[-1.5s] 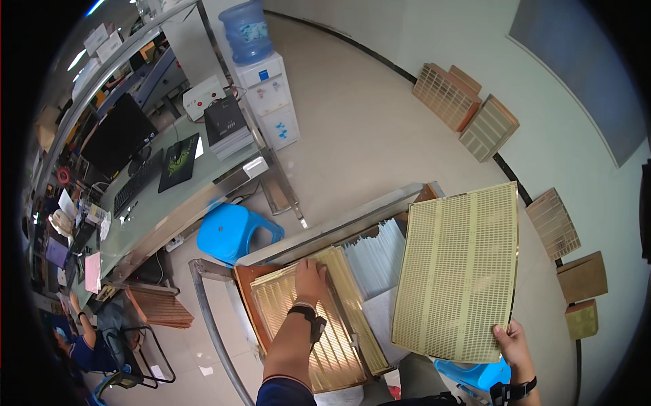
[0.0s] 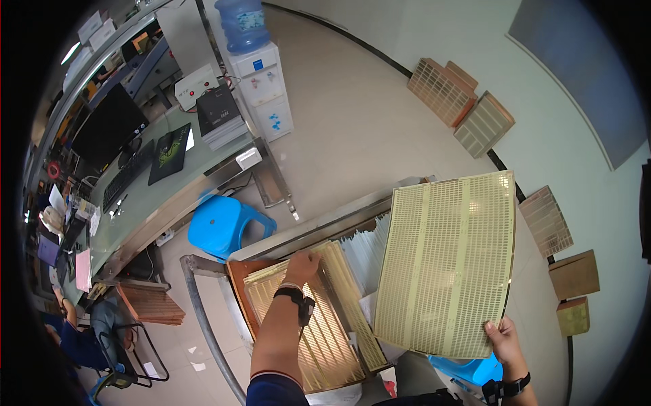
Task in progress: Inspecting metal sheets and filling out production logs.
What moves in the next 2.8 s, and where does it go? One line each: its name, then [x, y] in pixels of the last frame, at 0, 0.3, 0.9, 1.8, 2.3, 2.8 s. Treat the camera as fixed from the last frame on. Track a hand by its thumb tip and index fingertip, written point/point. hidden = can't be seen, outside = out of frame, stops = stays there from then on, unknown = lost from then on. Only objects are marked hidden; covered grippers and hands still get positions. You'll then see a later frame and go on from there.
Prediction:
large yellow-green perforated metal sheet: [448, 266] [443, 263] [363, 296] [331, 311] [334, 295] [346, 294]
bunch of slotted copper-gold sheets: [309, 331] [309, 334] [294, 350] [283, 349] [300, 341] [300, 315]
left hand: [319, 254]/[313, 257] [318, 255]/[309, 256] [265, 247]/[271, 271] [254, 251]/[262, 275] [290, 250]/[289, 270] [308, 246]/[306, 244]
right hand: [487, 323]/[481, 315] [484, 322]/[477, 314] [409, 332]/[401, 329] [366, 346]/[361, 344] [364, 352]/[363, 349] [393, 336]/[392, 333]

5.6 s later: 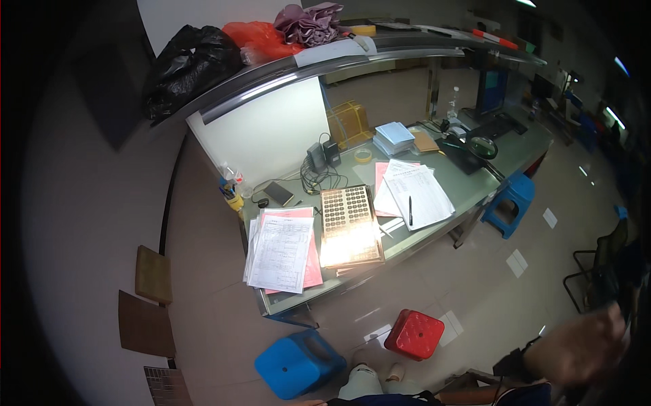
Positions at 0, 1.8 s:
blue plastic stool: [297, 364] [296, 379]
stack of copper sheets with round patterns: [349, 225] [389, 163]
left hand: outside [312, 395]/[313, 398]

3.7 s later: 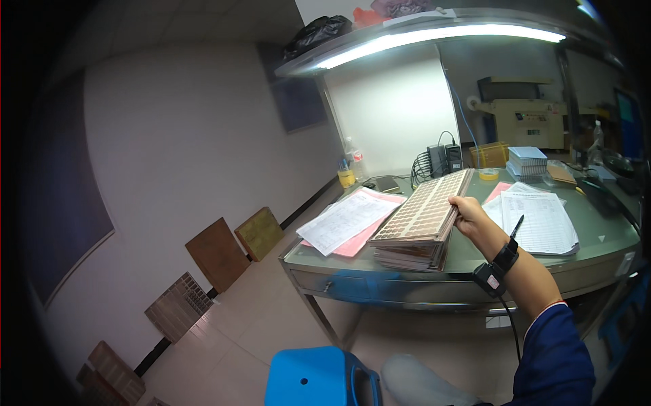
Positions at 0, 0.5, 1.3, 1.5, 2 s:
stack of copper sheets with round patterns: [425, 208] [333, 289] [306, 397] stops
left hand: outside [336, 404]/[330, 377] outside outside outside
right hand: [448, 198]/[443, 197] [378, 294]/[365, 278] outside outside [360, 364]/[354, 356]

